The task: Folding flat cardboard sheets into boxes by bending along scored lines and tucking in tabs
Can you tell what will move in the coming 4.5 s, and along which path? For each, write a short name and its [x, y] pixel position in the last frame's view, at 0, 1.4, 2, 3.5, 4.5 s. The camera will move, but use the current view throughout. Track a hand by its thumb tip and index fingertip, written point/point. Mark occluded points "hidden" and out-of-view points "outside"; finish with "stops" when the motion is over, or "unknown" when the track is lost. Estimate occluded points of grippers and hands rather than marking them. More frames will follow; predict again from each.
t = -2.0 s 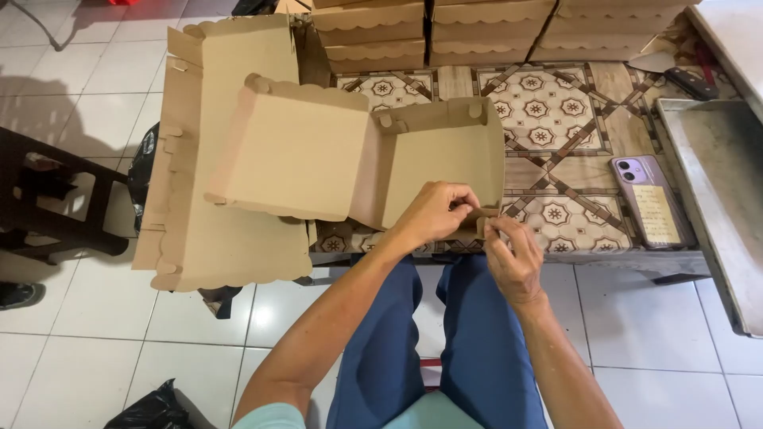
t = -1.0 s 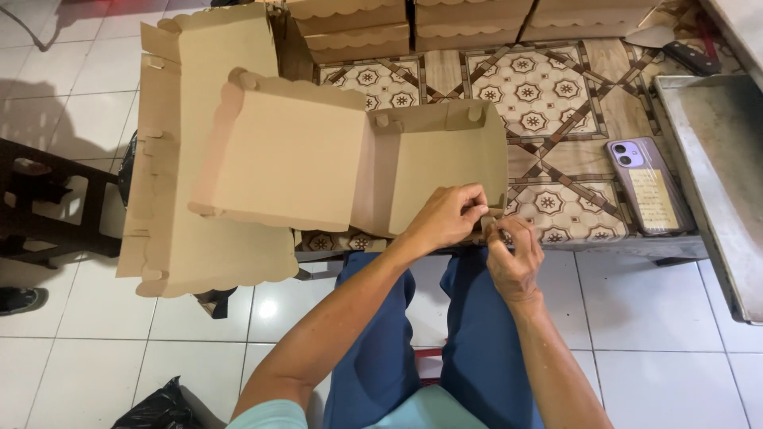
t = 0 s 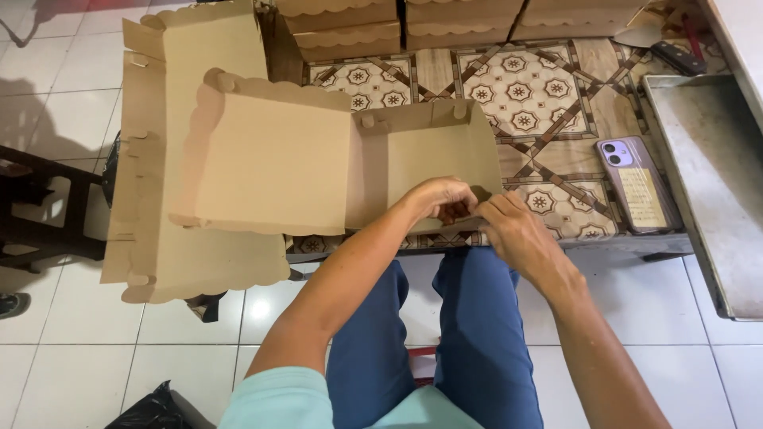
brown cardboard box with scalloped lid: [348, 161] [362, 173] [371, 172] [389, 173] [345, 197]
left hand: [476, 213]/[472, 212] [398, 217]/[395, 218] [406, 222]/[401, 223] [229, 249]/[233, 204] [291, 291]/[289, 293]
right hand: [485, 230]/[479, 215] [397, 232]/[400, 246] [402, 229]/[402, 236] [440, 231]/[419, 217] [313, 285]/[307, 298]

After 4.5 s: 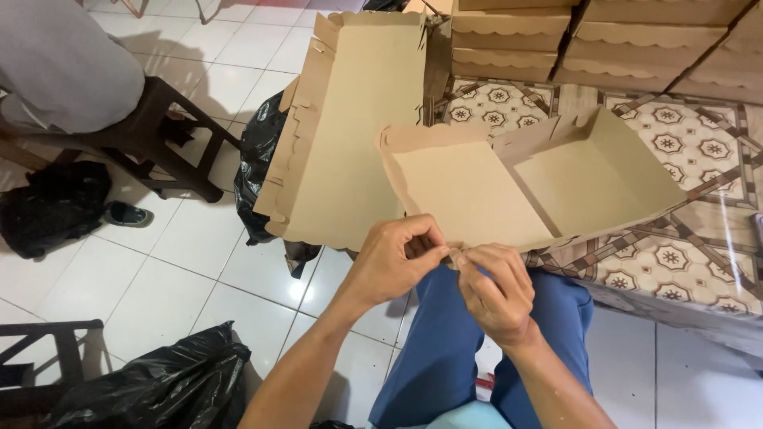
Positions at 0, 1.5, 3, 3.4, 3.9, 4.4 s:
brown cardboard box with scalloped lid: [522, 185] [543, 169] [542, 171] [546, 172] [557, 179] [563, 194]
left hand: [445, 253]/[444, 254] [462, 233]/[470, 236] [454, 248]/[450, 255] [458, 254]/[462, 261] [454, 250]/[457, 254] [462, 244]/[448, 251]
right hand: [463, 254]/[456, 263] [478, 237]/[473, 244] [471, 251]/[466, 245] [469, 243]/[466, 251] [465, 237]/[463, 246] [461, 254]/[460, 258]

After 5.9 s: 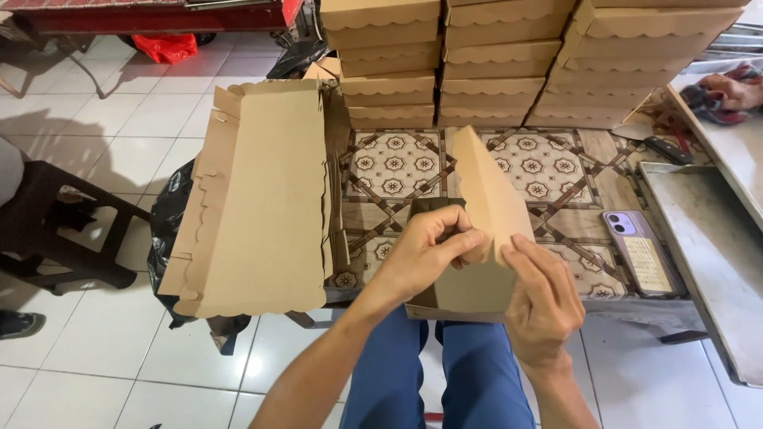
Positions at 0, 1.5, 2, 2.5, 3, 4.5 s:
brown cardboard box with scalloped lid: [475, 226] [479, 222] [480, 222] [473, 212] [478, 224] [455, 227]
left hand: [481, 234]/[466, 249] [522, 261]/[524, 257] [525, 262]/[525, 258] [494, 242]/[489, 243] [435, 229]/[434, 223] [406, 264]/[388, 244]
right hand: [507, 259]/[506, 251] [533, 263]/[538, 261] [526, 264]/[533, 258] [527, 290]/[510, 257] [561, 245]/[591, 210] [528, 279]/[545, 251]

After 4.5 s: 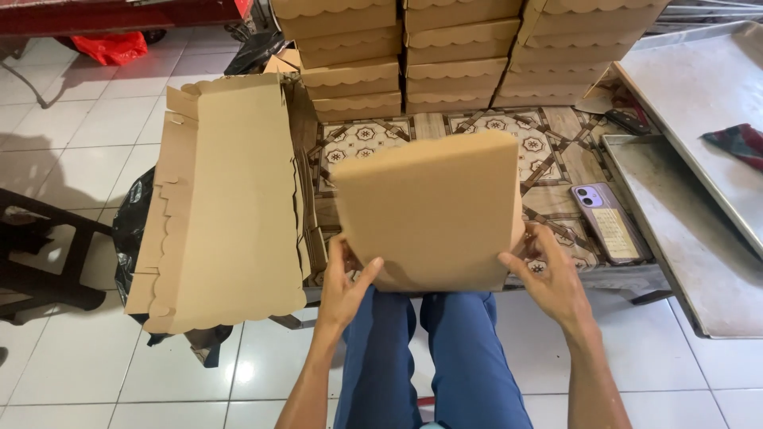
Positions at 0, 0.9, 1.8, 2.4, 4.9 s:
brown cardboard box with scalloped lid: [429, 214] [448, 261] [441, 366] [440, 370] hidden
left hand: [383, 256]/[363, 238] [409, 204]/[400, 205] [390, 357]/[393, 331] [384, 349]/[386, 329] [299, 28]/[289, 40]
right hand: [504, 259]/[518, 230] [476, 206]/[483, 202] [478, 305]/[492, 304] [471, 301]/[459, 302] [467, 306]/[462, 300]

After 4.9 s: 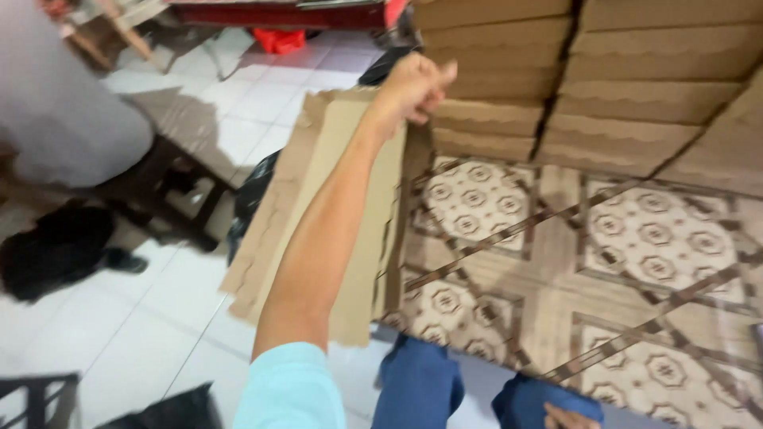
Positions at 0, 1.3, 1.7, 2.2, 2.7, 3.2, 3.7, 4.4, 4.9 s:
flat scalloped cardboard sheet: [334, 214] [370, 296] [503, 378] [551, 363] [547, 362] [531, 334] [532, 337] [520, 327] [530, 328]
left hand: [453, 70]/[437, 78] [425, 351]/[425, 356] outside [453, 357]/[454, 334] [457, 368]/[467, 340] [439, 320]/[447, 297] outside outside outside
right hand: [554, 414]/[549, 404] [551, 427]/[545, 412] [576, 423]/[582, 398] [640, 388]/[644, 407] [640, 389]/[653, 422] [664, 373]/[697, 350] outside outside outside

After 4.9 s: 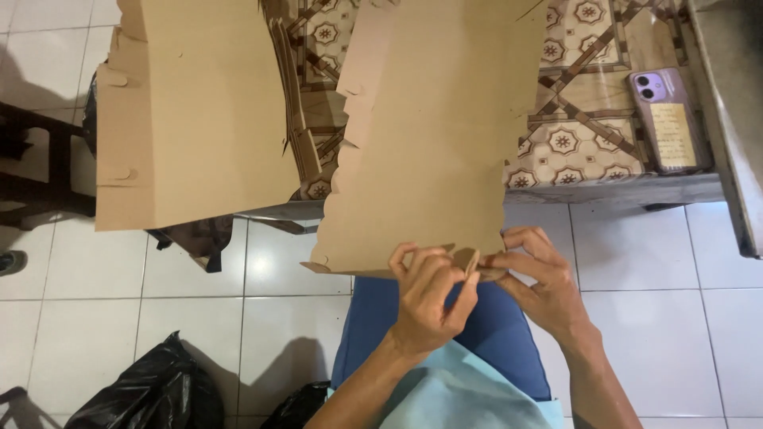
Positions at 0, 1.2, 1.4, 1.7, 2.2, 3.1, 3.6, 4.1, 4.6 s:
flat scalloped cardboard sheet: [435, 119] [465, 104] [459, 99] [473, 110] [479, 107] [476, 104] [481, 99] [479, 103] [484, 98]
left hand: [474, 272]/[462, 290] [425, 264]/[421, 268] [424, 262]/[420, 260] [424, 264]/[421, 264] [421, 267]/[421, 270] [413, 262]/[414, 265] [374, 233]/[378, 226] [389, 242]/[386, 238] [431, 268]/[418, 264]
right hand: [487, 273]/[488, 265] [447, 252]/[441, 253] [442, 252]/[431, 260] [433, 256]/[429, 273] [426, 256]/[426, 277] [421, 268]/[423, 276] [424, 267]/[415, 271] [510, 208]/[498, 183] [501, 190]/[488, 188]

